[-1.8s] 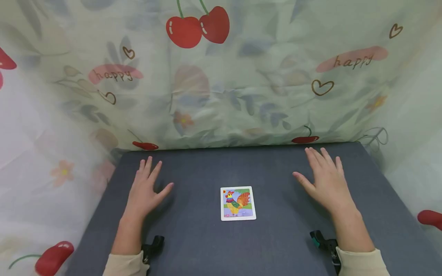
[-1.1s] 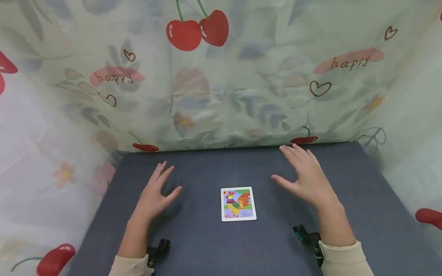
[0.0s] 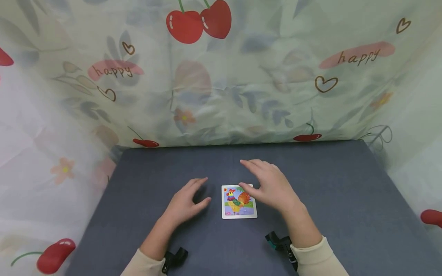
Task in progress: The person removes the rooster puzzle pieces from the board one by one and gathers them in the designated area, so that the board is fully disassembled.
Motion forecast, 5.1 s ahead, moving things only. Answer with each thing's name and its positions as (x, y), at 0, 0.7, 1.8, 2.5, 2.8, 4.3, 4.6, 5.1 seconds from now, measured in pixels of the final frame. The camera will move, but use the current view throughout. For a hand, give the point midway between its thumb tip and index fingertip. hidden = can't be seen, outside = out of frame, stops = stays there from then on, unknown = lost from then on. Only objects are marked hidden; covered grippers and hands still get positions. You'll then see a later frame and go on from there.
left hand: (210, 187) (221, 195) (225, 200) stops
right hand: (240, 172) (229, 189) stops

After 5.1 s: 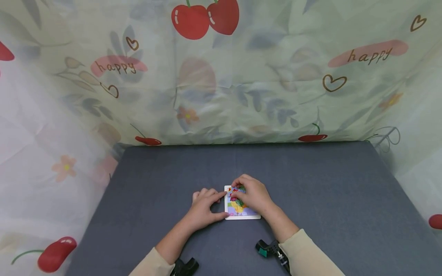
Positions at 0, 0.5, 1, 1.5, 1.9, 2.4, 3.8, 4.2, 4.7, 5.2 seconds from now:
rooster head corner puzzle piece: (231, 191) (231, 191) (232, 192) (232, 189) (235, 185) (245, 177) (291, 167) (287, 172) (279, 180) (278, 180)
right hand: (231, 188) (232, 189) (231, 190) (232, 189) (235, 185) (245, 177) (289, 166) (286, 172) (279, 177) (279, 175)

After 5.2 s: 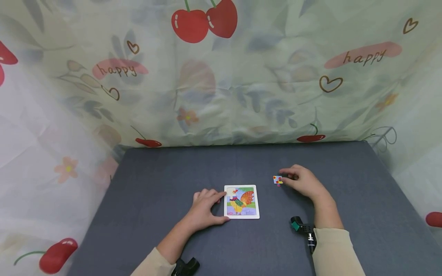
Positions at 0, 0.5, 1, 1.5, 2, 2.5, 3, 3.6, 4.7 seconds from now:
blue sky edge puzzle piece: (240, 191) (240, 191) (240, 191) (240, 191) (240, 191) (240, 191) (239, 191) (238, 189) (254, 173)
right hand: (278, 175) (278, 168) (267, 170) (250, 180) (236, 192) (240, 191) (241, 191) (241, 187) (258, 170)

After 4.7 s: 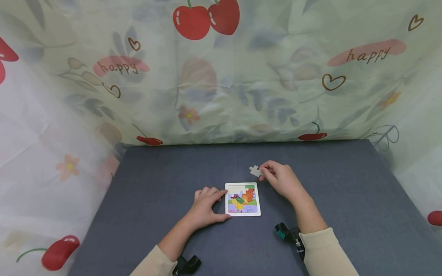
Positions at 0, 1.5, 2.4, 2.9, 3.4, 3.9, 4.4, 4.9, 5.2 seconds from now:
blue sky edge puzzle piece: (256, 171) (264, 168) (266, 166) (279, 163) (297, 165) (304, 172) (297, 178) stops
right hand: (259, 169) (265, 169) (267, 167) (278, 162) (295, 164) (302, 170) (295, 175) stops

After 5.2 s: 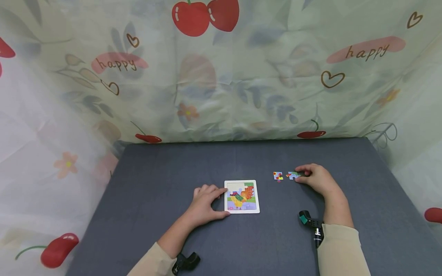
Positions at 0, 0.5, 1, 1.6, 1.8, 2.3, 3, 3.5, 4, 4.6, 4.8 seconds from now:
right hand: (292, 172) (292, 165) (284, 162) (264, 170) (258, 173) (245, 182) (244, 188) (245, 188) (247, 185) stops

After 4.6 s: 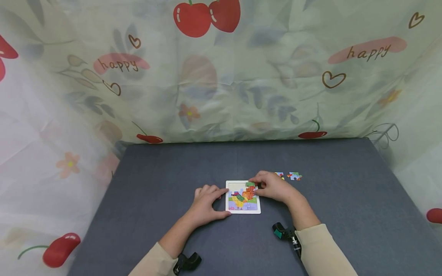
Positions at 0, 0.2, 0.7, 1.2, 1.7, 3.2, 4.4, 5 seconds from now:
green and orange corner puzzle piece: (251, 186) (250, 186) (252, 181) (261, 173) (281, 164) (316, 171) (310, 178) (310, 178)
right hand: (250, 185) (251, 185) (252, 178) (261, 170) (280, 164) (312, 167) (309, 170) (305, 159)

